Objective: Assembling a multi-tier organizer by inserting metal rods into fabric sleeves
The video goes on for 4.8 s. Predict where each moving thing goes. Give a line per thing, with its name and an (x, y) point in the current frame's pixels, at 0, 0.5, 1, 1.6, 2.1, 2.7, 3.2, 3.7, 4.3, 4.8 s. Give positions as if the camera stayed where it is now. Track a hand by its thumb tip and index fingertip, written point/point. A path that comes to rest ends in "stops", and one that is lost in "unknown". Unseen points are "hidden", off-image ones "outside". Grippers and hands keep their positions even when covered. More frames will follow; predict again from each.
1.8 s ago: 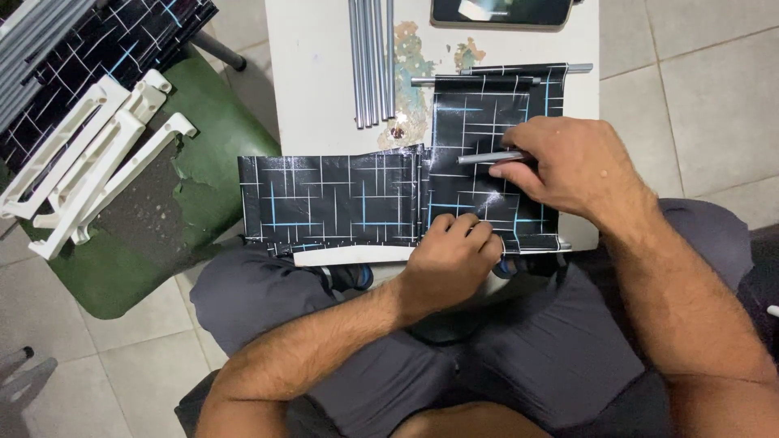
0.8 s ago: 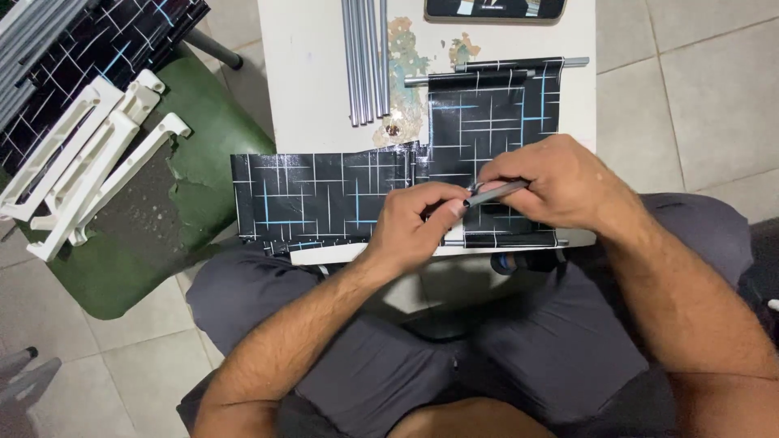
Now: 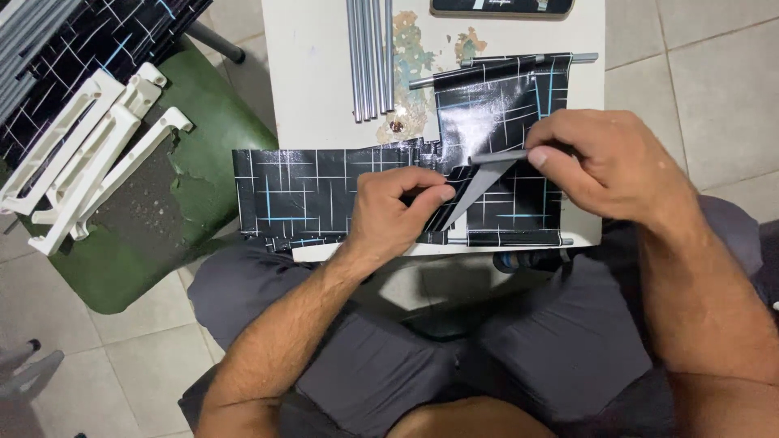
black grid-patterned fabric sleeve: (480, 141) (484, 134) (478, 139) (479, 137) (474, 135) (469, 139) (468, 144) (475, 152) (470, 161) (474, 168)
gray metal rod: (526, 153) (533, 192) (513, 200) (524, 178) (526, 183) (526, 183) (526, 193) (515, 214) (509, 228) (504, 221)
left hand: (449, 188)/(448, 189) (463, 206)/(463, 198) (468, 216)/(467, 202) (468, 210)/(455, 208) (466, 207)/(452, 208) (466, 207)/(450, 210) (476, 214)/(470, 206) (484, 226)/(461, 230) (494, 235)/(473, 234) (475, 227)/(465, 217)
right hand: (534, 153)/(531, 150) (507, 192)/(498, 178) (486, 197)/(480, 192) (529, 178)/(534, 169) (532, 179)/(538, 177) (533, 176)/(537, 175) (529, 198)/(541, 188) (549, 221)/(514, 196) (536, 241)/(540, 233) (544, 122)/(543, 103)

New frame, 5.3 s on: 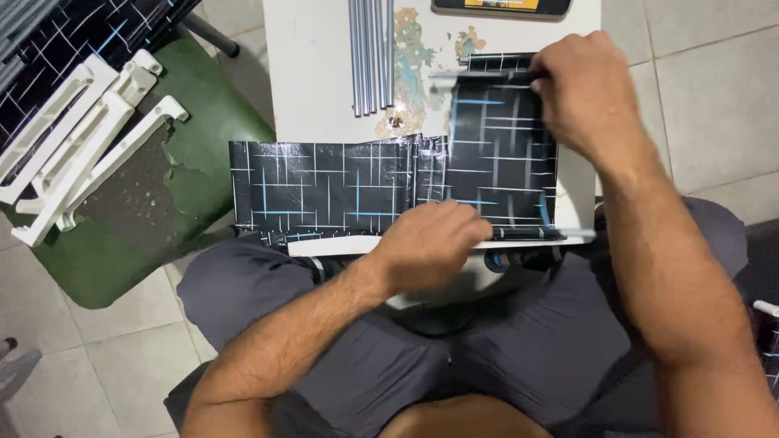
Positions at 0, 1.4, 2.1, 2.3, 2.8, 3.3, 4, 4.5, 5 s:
black grid-patterned fabric sleeve: (321, 186) (321, 186) (321, 186) (321, 186) (321, 186) (321, 186) (323, 190) (322, 190) (432, 235)
gray metal rod: (354, 56) (326, 51) (364, 57) (351, 53) (328, 55) (494, 168) (513, 131) (505, 133) (502, 158)
gray metal rod: (363, 56) (336, 51) (372, 57) (359, 53) (336, 55) (520, 147) (532, 121) (523, 123) (514, 158)
left hand: (463, 232)/(481, 237) (351, 96)/(320, 73) (378, 92)/(345, 85) (355, 92)/(327, 85) (327, 76)/(323, 93) (467, 221)/(455, 223) (384, 168)/(411, 164) (397, 155)/(411, 158) (367, 171)/(378, 161)
right hand: (542, 80)/(536, 74) (536, 104)/(536, 82) (522, 113)/(524, 90) (523, 112)/(525, 90) (511, 117)/(518, 96) (503, 160)/(478, 166) (515, 124)/(501, 130) (506, 130)/(495, 138) (478, 185)/(468, 165)

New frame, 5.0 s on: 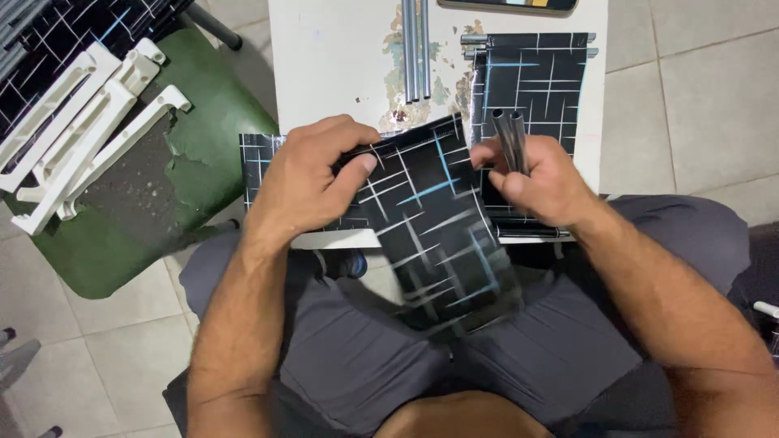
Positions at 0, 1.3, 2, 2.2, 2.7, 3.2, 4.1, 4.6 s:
black grid-patterned fabric sleeve: (436, 225) (421, 216) (431, 219) (424, 222) (428, 218) (419, 205) (434, 200) (363, 153)
gray metal rod: (508, 148) (486, 158) (489, 159) (487, 158) (465, 167) (459, 148) (442, 140) (347, 65)
gray metal rod: (520, 148) (516, 156) (518, 162) (514, 165) (493, 171) (514, 146) (531, 135) (529, 124)
left hand: (371, 160)/(382, 151) (441, 182)/(431, 150) (436, 195)/(429, 164) (436, 176)/(430, 166) (427, 180)/(431, 163) (414, 160)/(415, 146) (400, 145)/(400, 130) (298, 87)/(305, 83)
right hand: (483, 176)/(472, 157) (492, 162)/(491, 168) (509, 155)/(495, 152) (511, 153)/(494, 149) (482, 172)/(478, 165) (508, 152)/(503, 140) (503, 142)/(504, 135) (512, 136)/(516, 117)

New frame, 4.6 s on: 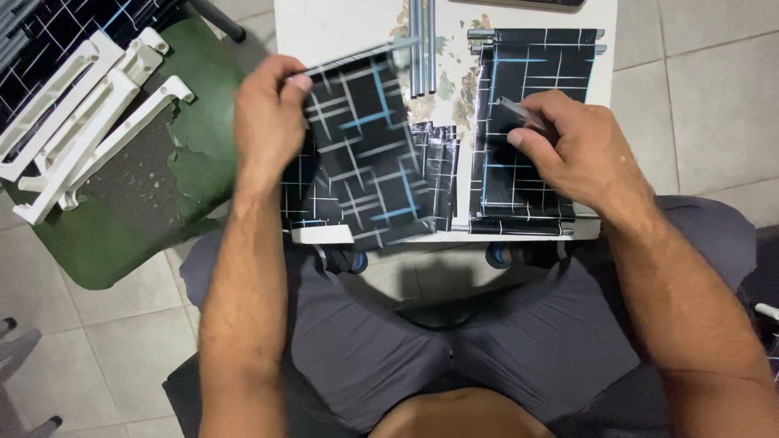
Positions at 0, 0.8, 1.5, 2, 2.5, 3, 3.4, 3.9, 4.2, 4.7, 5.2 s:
black grid-patterned fabric sleeve: (368, 148) (348, 108) (333, 111) (328, 112) (327, 114) (332, 111) (342, 108) (342, 103) (342, 98) (353, 103) (353, 112)
gray metal rod: (353, 58) (326, 30) (319, 31) (312, 34) (310, 38) (317, 31) (341, 28) (341, 34) (340, 30) (346, 35) (345, 48)
gray metal rod: (536, 120) (514, 140) (460, 155) (458, 179) (457, 178) (437, 166) (420, 171) (414, 159) (405, 155) (394, 162) (388, 169)
left hand: (303, 80)/(310, 76) (410, 201)/(404, 173) (398, 189)/(394, 187) (395, 182)/(389, 184) (392, 181)/(387, 184) (400, 188)/(395, 176) (400, 185)/(394, 167) (381, 175)/(381, 166) (348, 169)/(347, 157) (355, 178)/(361, 163) (357, 191)/(353, 177)
right hand: (518, 133)/(523, 114) (489, 159)/(496, 128) (470, 161)/(460, 153) (459, 185)/(454, 175) (461, 183)/(452, 174) (446, 169)/(436, 163) (446, 169)/(417, 163) (436, 167)/(434, 148) (463, 139)/(458, 137) (453, 140)/(450, 130) (451, 139)/(453, 117)

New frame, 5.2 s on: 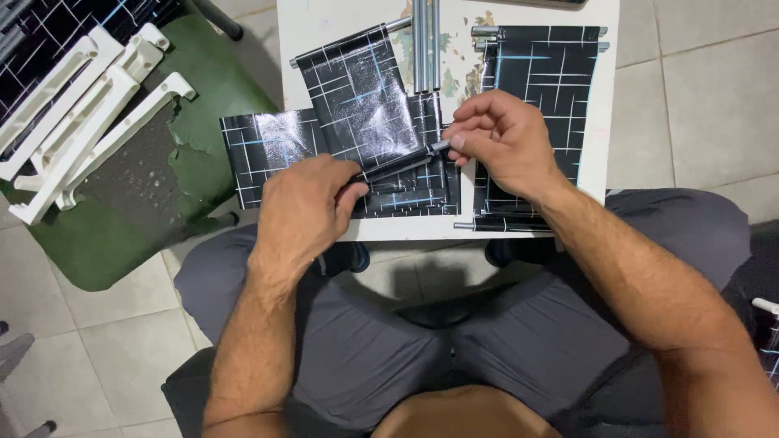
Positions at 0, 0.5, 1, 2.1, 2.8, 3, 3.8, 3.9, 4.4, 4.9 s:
black grid-patterned fabric sleeve: (362, 107) (360, 115) (374, 133) (531, 120) stops
gray metal rod: (351, 43) (349, 49) (349, 65) (551, 32) stops
gray metal rod: (392, 165) (387, 184) (403, 193) (523, 213) hidden hidden hidden hidden hidden hidden
black grid-patterned fabric sleeve: (307, 148) (307, 148) (307, 148) (307, 148) (307, 148) (307, 148) (307, 148) (307, 148) (331, 159) (373, 191)
gray metal rod: (417, 43) (417, 43) (417, 43) (417, 43) (413, 17) (387, 16) (489, 190) (505, 171) (500, 146) (506, 138)
gray metal rod: (425, 43) (425, 43) (425, 43) (425, 43) (420, 17) (396, 16) (520, 179) (535, 162) (516, 148) (522, 129)
left hand: (361, 188)/(357, 174) (384, 193)/(371, 179) (318, 107)/(324, 119) (481, 72)/(459, 24) (426, 53)/(417, 48) (396, 49)/(370, 16) (467, 208)/(466, 215) (459, 201)/(458, 203) (408, 142)/(412, 144) (370, 129)/(395, 143)
right hand: (456, 136)/(458, 113) (426, 173)/(420, 156) (445, 173)/(431, 167) (545, 228)/(540, 203) (483, 187)/(502, 176) (483, 184)/(501, 173) (474, 190)/(452, 187) (494, 170)/(470, 183) (485, 155)/(479, 165) (502, 152)/(500, 139)

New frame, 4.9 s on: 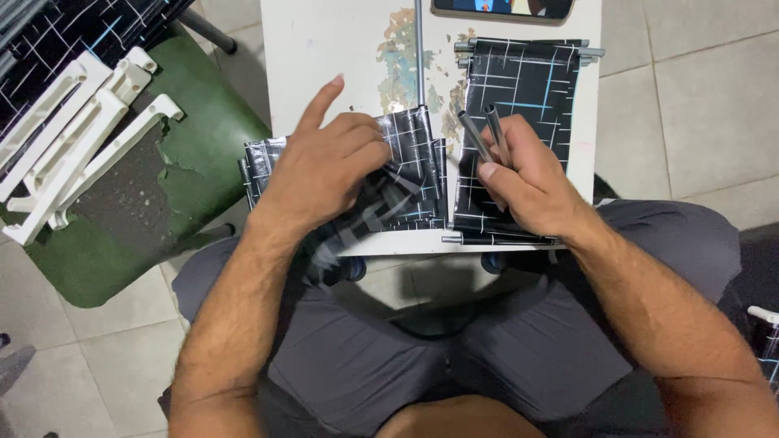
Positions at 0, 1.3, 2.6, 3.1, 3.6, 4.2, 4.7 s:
black grid-patterned fabric sleeve: (359, 207) (411, 210) (401, 218) (412, 231) (408, 217) (415, 208) (350, 168)
gray metal rod: (487, 155) (463, 159) (473, 173) (451, 187) (448, 166) (423, 155) (328, 86)
gray metal rod: (502, 146) (483, 147) (492, 185) (460, 198) (476, 173) (489, 151) (489, 141)
left hand: (353, 147)/(377, 161) (403, 164)/(409, 156) (398, 167)/(413, 168) (433, 192)/(429, 181) (400, 172)/(399, 161) (382, 164)/(387, 150) (285, 101)/(296, 97)
right hand: (485, 167)/(484, 154) (468, 176)/(458, 164) (477, 171)/(473, 168) (464, 190)/(462, 184) (481, 167)/(475, 159) (481, 158)/(477, 153) (479, 154)/(486, 130)

